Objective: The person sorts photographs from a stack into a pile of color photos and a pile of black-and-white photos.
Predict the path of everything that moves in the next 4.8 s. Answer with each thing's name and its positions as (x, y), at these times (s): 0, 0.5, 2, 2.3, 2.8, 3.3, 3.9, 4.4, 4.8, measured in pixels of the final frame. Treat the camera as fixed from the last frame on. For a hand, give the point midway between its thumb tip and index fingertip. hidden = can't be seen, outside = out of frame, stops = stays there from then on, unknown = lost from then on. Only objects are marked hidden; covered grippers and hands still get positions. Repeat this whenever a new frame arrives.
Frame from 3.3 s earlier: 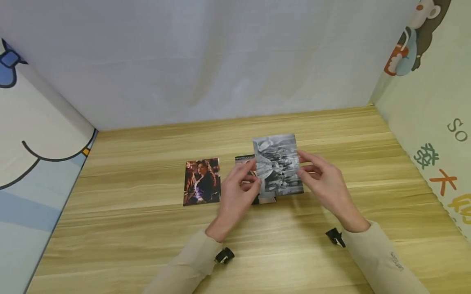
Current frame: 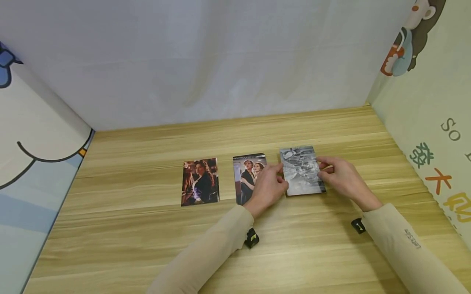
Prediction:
left hand: (277, 171) (278, 172) (281, 169) (277, 169) (259, 169) (247, 170) (237, 171) stops
right hand: (309, 165) (309, 166) (310, 162) (309, 159) (303, 158) (290, 163) (276, 164) (268, 165) (265, 167)

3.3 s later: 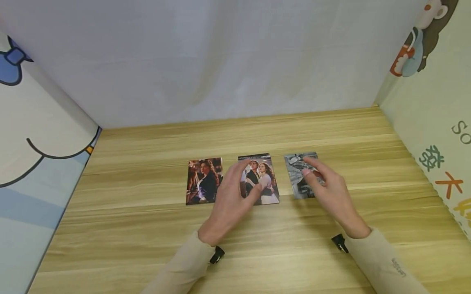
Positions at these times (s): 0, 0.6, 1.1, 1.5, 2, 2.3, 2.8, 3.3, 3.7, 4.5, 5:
left hand: (252, 170) (242, 171) (242, 173) (241, 174) (241, 176) (241, 177) (242, 178) (242, 178) (243, 177) (240, 174) (237, 172)
right hand: (297, 164) (282, 165) (273, 166) (270, 167) (267, 168) (265, 169) (263, 172) (262, 174) (263, 173) (266, 170) (268, 169)

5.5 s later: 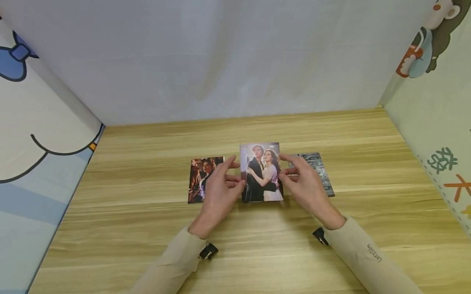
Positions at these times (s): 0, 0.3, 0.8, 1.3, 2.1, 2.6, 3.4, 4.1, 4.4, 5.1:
color photo of an embracing couple: (261, 171) (264, 175) (261, 174) (255, 173) (242, 175) (233, 176) (219, 175) (211, 177) (208, 178) (207, 179)
left hand: (237, 167) (240, 174) (237, 173) (231, 173) (219, 174) (211, 174) (199, 175) (192, 175) stops
right hand: (275, 165) (279, 168) (276, 167) (270, 165) (258, 167) (250, 167) (235, 168) (226, 169) (223, 170) (221, 172)

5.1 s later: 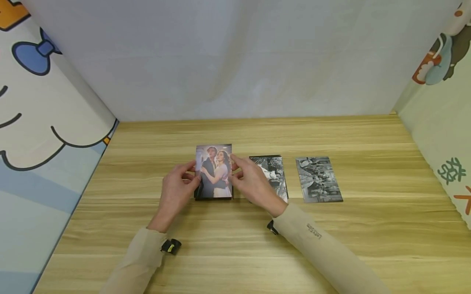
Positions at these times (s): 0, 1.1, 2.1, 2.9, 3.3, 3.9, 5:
right hand: (227, 165) (225, 167) (225, 173) (228, 176) (229, 176) (230, 177) (231, 167)

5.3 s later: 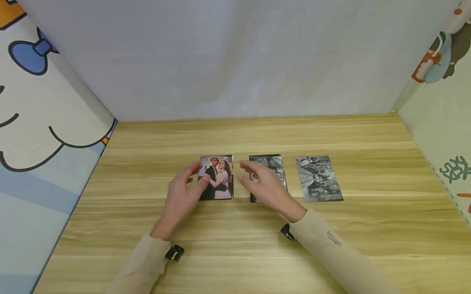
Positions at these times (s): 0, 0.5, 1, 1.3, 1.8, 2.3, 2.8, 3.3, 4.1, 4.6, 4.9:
left hand: (203, 167) (217, 170) (232, 172) (240, 173) (250, 174) (254, 176) (254, 175) (254, 176) (254, 177) (254, 176) (252, 174)
right hand: (236, 167) (252, 168) (268, 169) (274, 169) (276, 169) (274, 170) (273, 172) (273, 172) (273, 172) (274, 170) (276, 169)

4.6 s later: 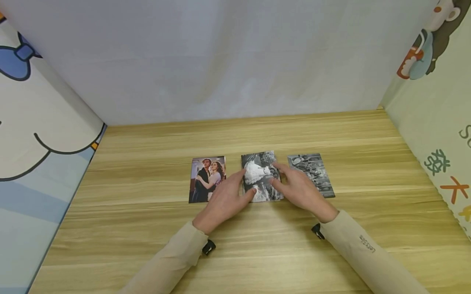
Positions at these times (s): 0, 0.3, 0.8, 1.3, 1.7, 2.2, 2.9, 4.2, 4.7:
black-and-white photo of a white dress: (261, 176) (262, 175) (261, 174) (261, 173) (264, 171) (270, 168) (281, 168) (300, 166) (306, 167)
left hand: (247, 176) (245, 175) (243, 173) (242, 173) (243, 172) (248, 170) (257, 170) (275, 169) (281, 169)
right hand: (267, 170) (268, 169) (271, 168) (272, 168) (276, 166) (283, 164) (292, 164) (310, 162) (316, 162)

